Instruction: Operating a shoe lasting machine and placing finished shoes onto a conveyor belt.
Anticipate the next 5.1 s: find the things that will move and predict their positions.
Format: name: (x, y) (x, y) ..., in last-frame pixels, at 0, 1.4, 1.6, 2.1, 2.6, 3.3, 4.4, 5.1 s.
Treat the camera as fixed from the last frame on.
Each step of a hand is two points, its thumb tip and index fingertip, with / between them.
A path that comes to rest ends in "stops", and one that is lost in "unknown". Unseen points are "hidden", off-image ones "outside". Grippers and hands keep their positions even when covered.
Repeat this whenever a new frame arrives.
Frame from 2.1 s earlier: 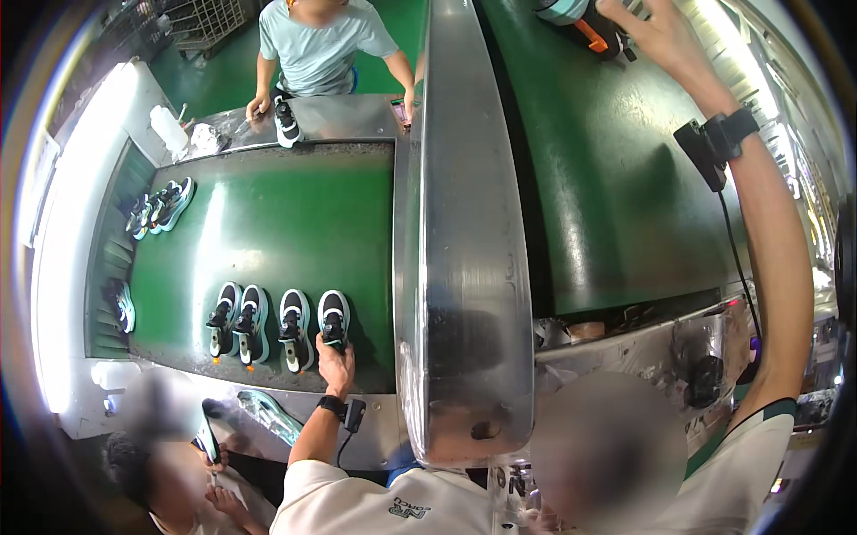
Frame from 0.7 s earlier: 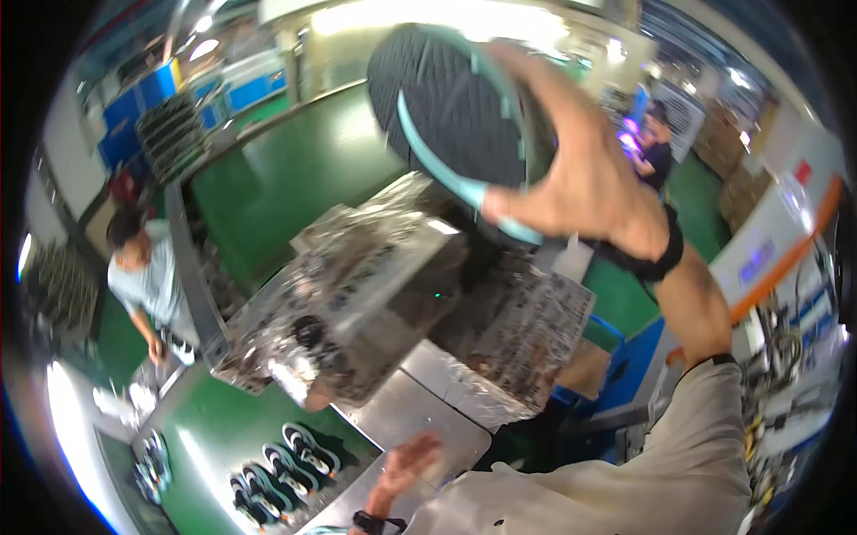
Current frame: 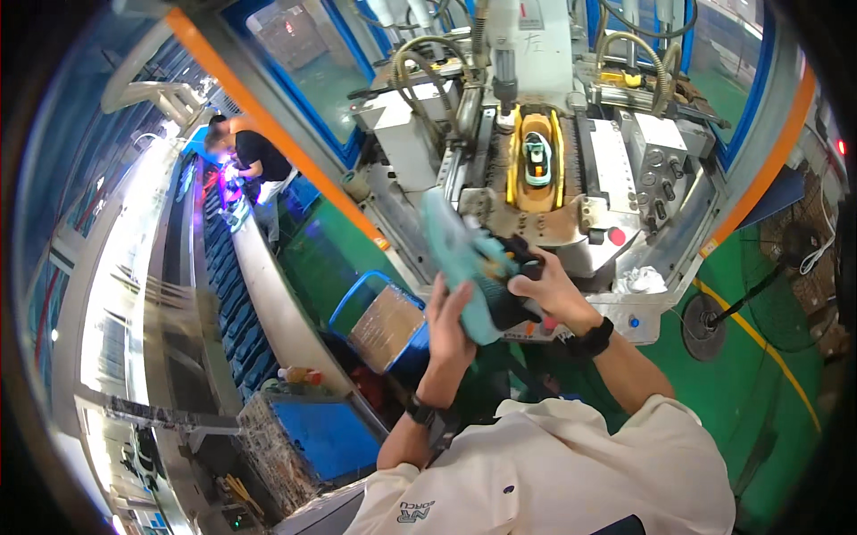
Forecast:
black, white and turquoise sneaker: (475, 267) (543, 160) (538, 159) (538, 163) hidden hidden hidden hidden
black, white and turquoise sneaker: (537, 158) (406, 252) (377, 328) (428, 449) (431, 525) outside hidden hidden
black, white and turquoise sneaker: hidden hidden hidden hidden (188, 522) (168, 487) (287, 411) (591, 269)
left hand: (462, 285)/(458, 266) (388, 293)/(389, 284) (365, 367)/(359, 357) (428, 465)/(428, 460) (441, 523)/outside outside (280, 497)/(283, 456) (583, 275)/(562, 250)
right hand: (506, 283)/(501, 250) (542, 153)/(550, 144) (537, 158)/(547, 141) (490, 307)/(483, 305) (360, 304)/(349, 297) outside (187, 453)/(183, 432) (609, 283)/(619, 258)

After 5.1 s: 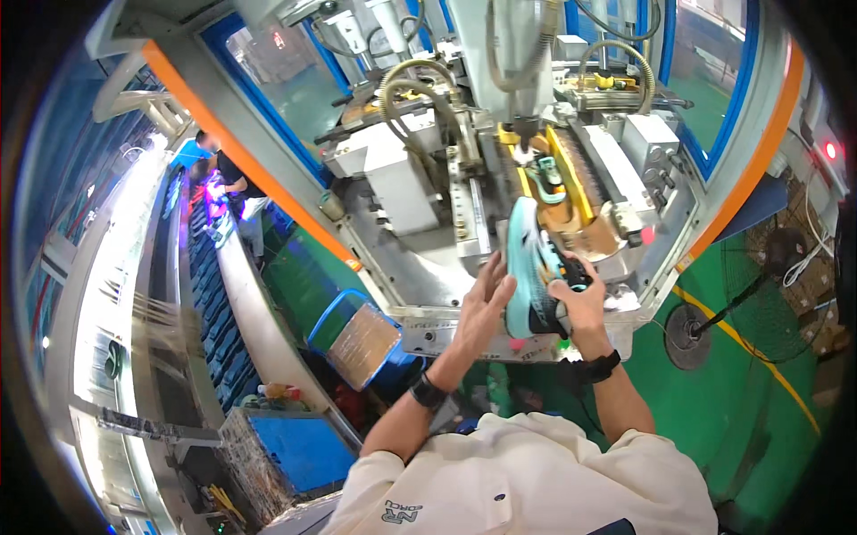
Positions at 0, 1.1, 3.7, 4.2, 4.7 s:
black, white and turquoise sneaker: (538, 270) (529, 177) hidden hidden hidden
black, white and turquoise sneaker: (546, 174) (433, 236) (360, 494) (324, 533) outside
left hand: (513, 279)/(495, 254) (420, 284)/(422, 276) (364, 492)/(368, 491) (332, 532)/(337, 532) outside
right hand: (549, 285)/(562, 256) (525, 160)/(542, 152) unknown

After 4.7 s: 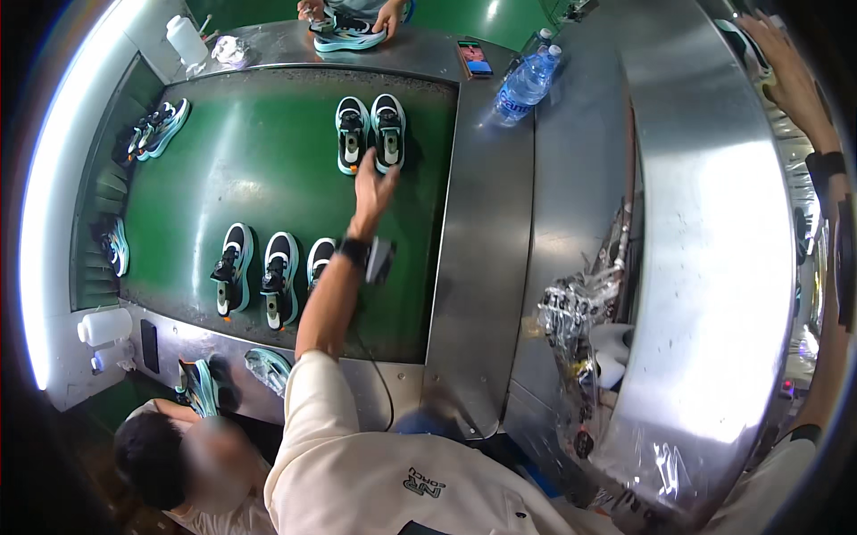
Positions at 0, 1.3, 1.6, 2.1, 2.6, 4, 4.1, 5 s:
left hand: (393, 171)/(371, 152) outside outside outside outside outside outside (519, 514)/(516, 506)

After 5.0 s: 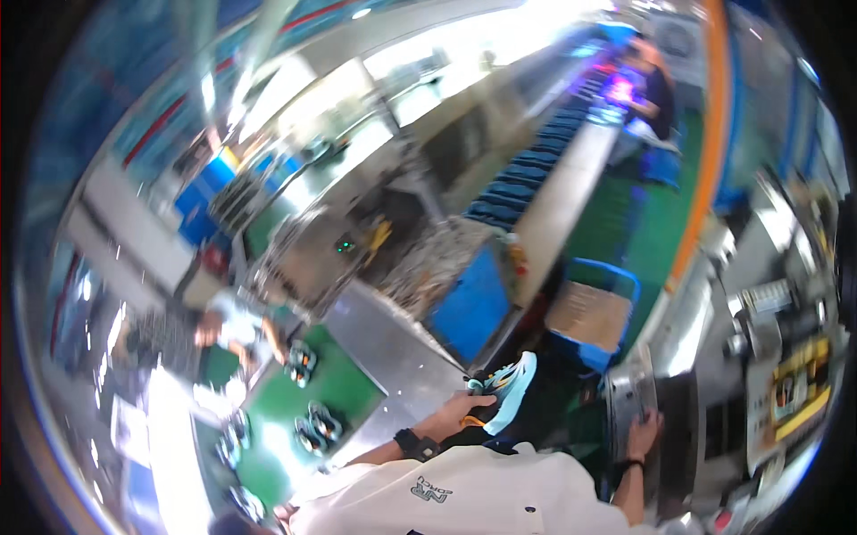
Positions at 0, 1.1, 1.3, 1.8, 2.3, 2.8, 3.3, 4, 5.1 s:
black, white and turquoise sneaker: (501, 393) (343, 397) stops
black, white and turquoise sneaker: hidden (306, 151) (306, 151) (307, 168) (443, 209) (734, 451) hidden (779, 403) (790, 401)
black, white and turquoise sneaker: hidden hidden hidden hidden (782, 401) (782, 401) (785, 392) (679, 325) (602, 352)
left hand: (492, 400)/(494, 400) (359, 401)/(346, 407) (359, 401)/(344, 405) (383, 352)/(386, 341) (457, 228)/(488, 218) (742, 417)/(737, 416) (774, 421)/(776, 390) (653, 328)/(657, 321) (579, 351)/(577, 353)
right hand: (638, 421)/(647, 414) (321, 143)/(325, 135) (316, 148)/(324, 140) (322, 162)/(300, 147) (462, 268)/(470, 210) (717, 472)/(729, 471) unknown

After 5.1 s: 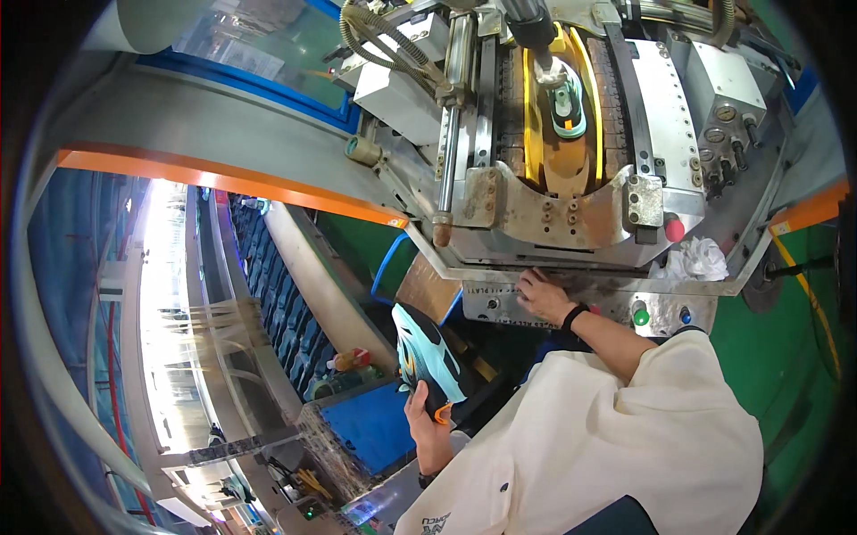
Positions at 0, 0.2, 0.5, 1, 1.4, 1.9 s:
black, white and turquoise sneaker: (427, 361) (438, 374) (436, 406) (463, 491) (467, 514) (468, 515)
left hand: (420, 385)/(425, 380) (435, 395)/(439, 387) (446, 422)/(448, 410) (465, 490)/(471, 487) (475, 505)/(480, 512) (478, 502)/(480, 513)
right hand: (520, 301)/(520, 292) (521, 312)/(519, 298) (533, 296)/(527, 282) (445, 285)/(437, 267) (219, 428)/(212, 419) (237, 479)/(225, 469)

